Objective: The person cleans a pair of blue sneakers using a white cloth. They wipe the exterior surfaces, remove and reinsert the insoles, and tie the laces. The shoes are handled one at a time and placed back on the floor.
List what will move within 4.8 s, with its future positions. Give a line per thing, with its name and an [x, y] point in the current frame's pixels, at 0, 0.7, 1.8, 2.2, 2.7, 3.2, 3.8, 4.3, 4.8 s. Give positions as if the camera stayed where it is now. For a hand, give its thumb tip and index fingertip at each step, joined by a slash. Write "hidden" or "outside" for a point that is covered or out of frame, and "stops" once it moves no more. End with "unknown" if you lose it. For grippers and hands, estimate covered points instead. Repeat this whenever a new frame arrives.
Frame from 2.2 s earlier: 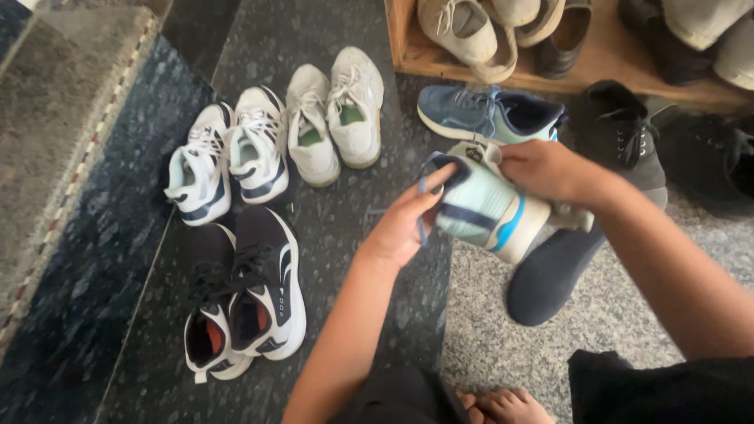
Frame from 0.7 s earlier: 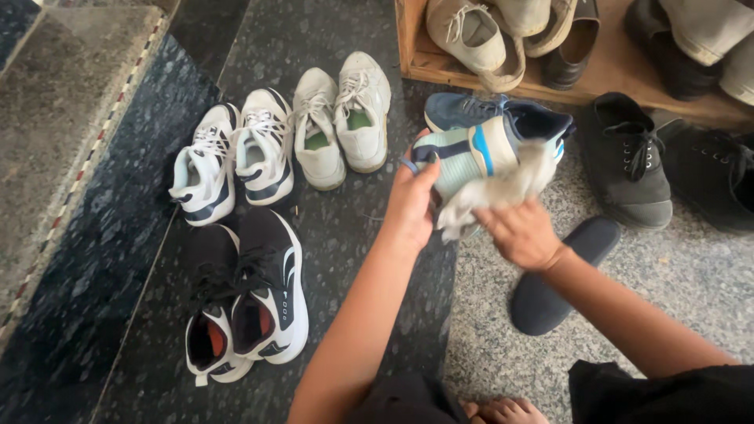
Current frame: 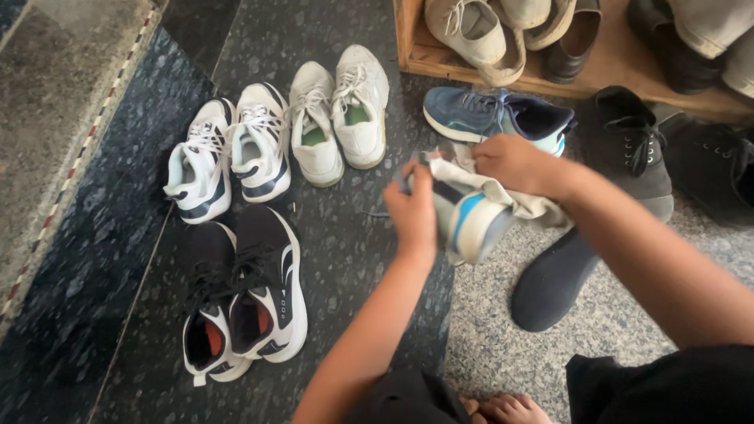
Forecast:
blue sneaker: [463, 216] [461, 212] [433, 184] [457, 201] [436, 192] [446, 163] [490, 220] [473, 231] [478, 238]
white cloth: [501, 191] [511, 224] [520, 159] [431, 165] [499, 218] [530, 233] [556, 144] [464, 189] [481, 188]
left hand: [426, 166]/[438, 163] [429, 164]/[441, 159] [367, 172]/[377, 165] [406, 173]/[411, 160] [386, 188]/[397, 185] [388, 161]/[386, 149] [470, 278]/[489, 282] [444, 298]/[445, 292] [450, 288]/[453, 279]
right hand: [477, 170]/[477, 172] [480, 192]/[476, 190] [555, 135]/[553, 127] [434, 166]/[422, 130] [508, 226]/[507, 192] [542, 251]/[546, 215] [572, 134]/[557, 117] [474, 194]/[456, 193] [478, 199]/[467, 195]

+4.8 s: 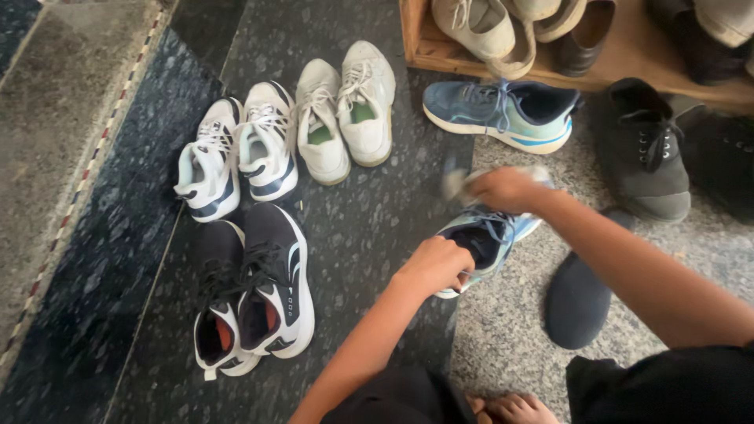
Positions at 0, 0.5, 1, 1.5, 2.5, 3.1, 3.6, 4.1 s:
blue sneaker: [485, 236] [490, 235] [488, 219] [473, 206] [485, 208] [469, 192] [471, 199] [477, 203]
white cloth: [489, 185] [524, 184] [525, 207] [457, 131] [462, 156] [531, 224] [592, 167] [592, 167]
left hand: [457, 286]/[460, 277] [458, 282]/[459, 275] [460, 279]/[465, 273] [477, 258]/[468, 246] [475, 248]/[476, 248] [471, 246]/[474, 241] [442, 198]/[435, 195] [456, 194]/[460, 177]
right hand: [485, 197]/[474, 192] [530, 177]/[532, 173] [520, 228]/[521, 231] [488, 143]/[477, 122] [478, 159]/[463, 155] [522, 220]/[517, 214] [499, 207]/[515, 206] [489, 205]/[502, 176]

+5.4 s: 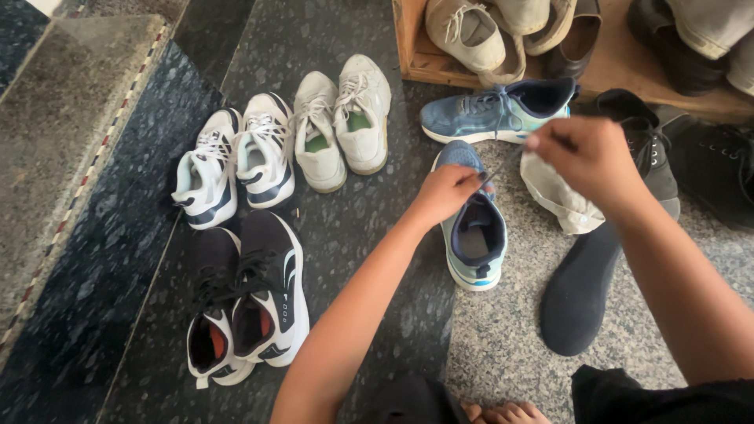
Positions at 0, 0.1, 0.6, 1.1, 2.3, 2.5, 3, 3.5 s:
left hand: [477, 181]/[482, 186] [477, 181]/[478, 189] [473, 184]/[466, 185] [468, 180]/[461, 184] [415, 200]/[407, 203] [416, 199]/[407, 202] [435, 182]/[430, 181] [448, 168]/[447, 164]
right hand: [534, 147]/[535, 145] [532, 126]/[537, 116] [474, 202]/[473, 188] [493, 190]/[489, 181] [617, 174]/[611, 179] [615, 177]/[613, 181] [536, 185]/[553, 150] [450, 197]/[443, 196]

